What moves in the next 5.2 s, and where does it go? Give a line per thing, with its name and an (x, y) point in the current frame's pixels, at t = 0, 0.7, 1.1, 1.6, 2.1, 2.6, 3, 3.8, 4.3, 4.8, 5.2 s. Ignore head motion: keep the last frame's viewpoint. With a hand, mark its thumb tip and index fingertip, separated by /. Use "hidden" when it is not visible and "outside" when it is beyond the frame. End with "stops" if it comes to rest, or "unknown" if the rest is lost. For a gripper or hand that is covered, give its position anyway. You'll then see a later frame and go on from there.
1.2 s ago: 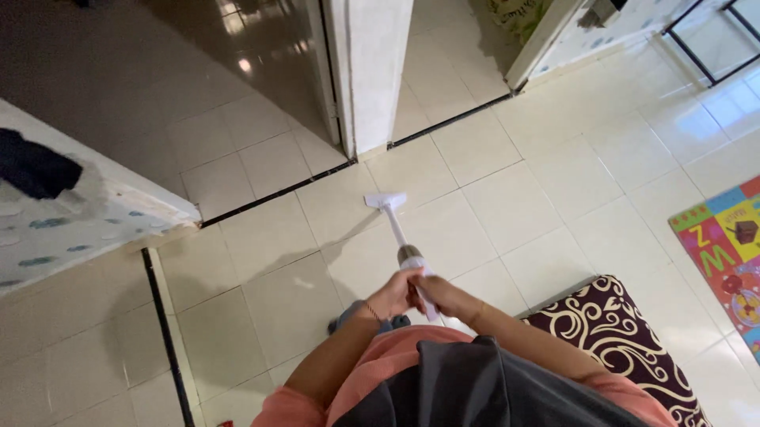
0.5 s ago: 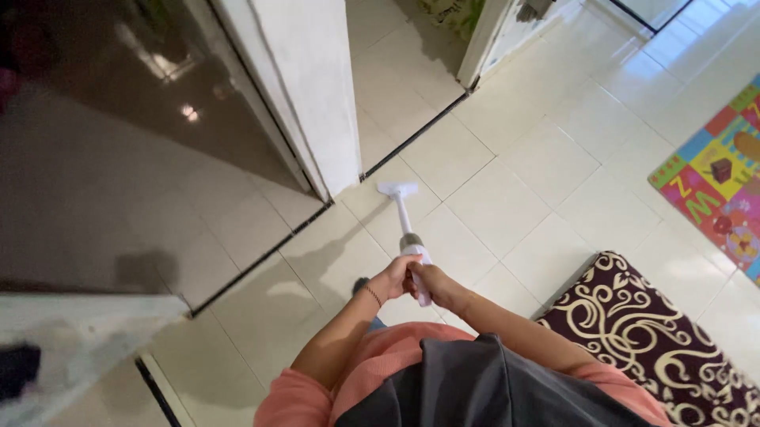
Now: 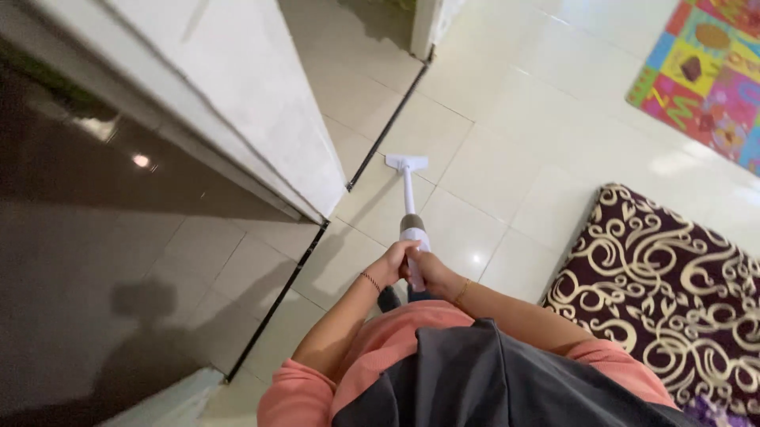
white stick vacuum cleaner: (411, 221) (435, 139) (456, 102) (482, 62) outside outside outside outside outside outside outside
left hand: (419, 242)/(418, 259) (432, 156)/(427, 176) (452, 114)/(450, 131) (479, 81)/(475, 98) (518, 15)/(513, 36) outside/(529, 13) outside outside outside outside outside
right hand: (407, 245)/(404, 263) (418, 155)/(413, 169) (441, 115)/(433, 124) (470, 71)/(462, 77) (509, 5)/(501, 14) outside outside outside outside outside outside

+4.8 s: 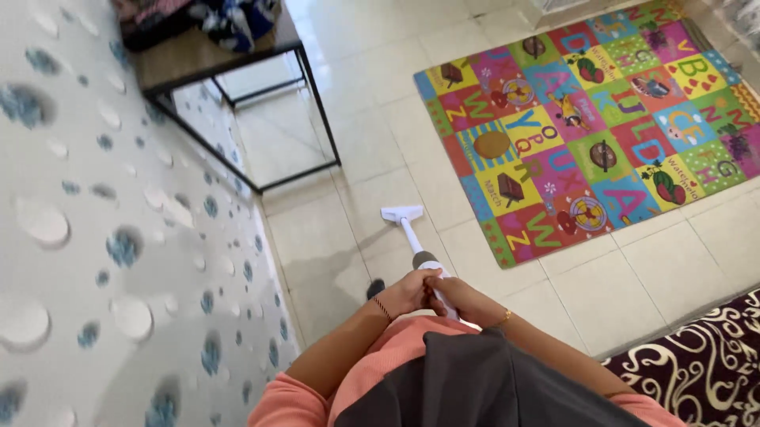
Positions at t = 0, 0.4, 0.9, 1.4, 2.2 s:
white stick vacuum cleaner: (423, 257) (398, 213) (404, 158) (421, 93) (414, 37)
left hand: (439, 268)/(445, 283) (411, 230)/(417, 248) (414, 184)/(420, 199) (430, 110)/(437, 121) (424, 47)/(431, 59)
right hand: (428, 276)/(427, 296) (400, 234)/(398, 253) (402, 182)/(399, 197) (420, 113)/(418, 126) (419, 56)/(419, 68)

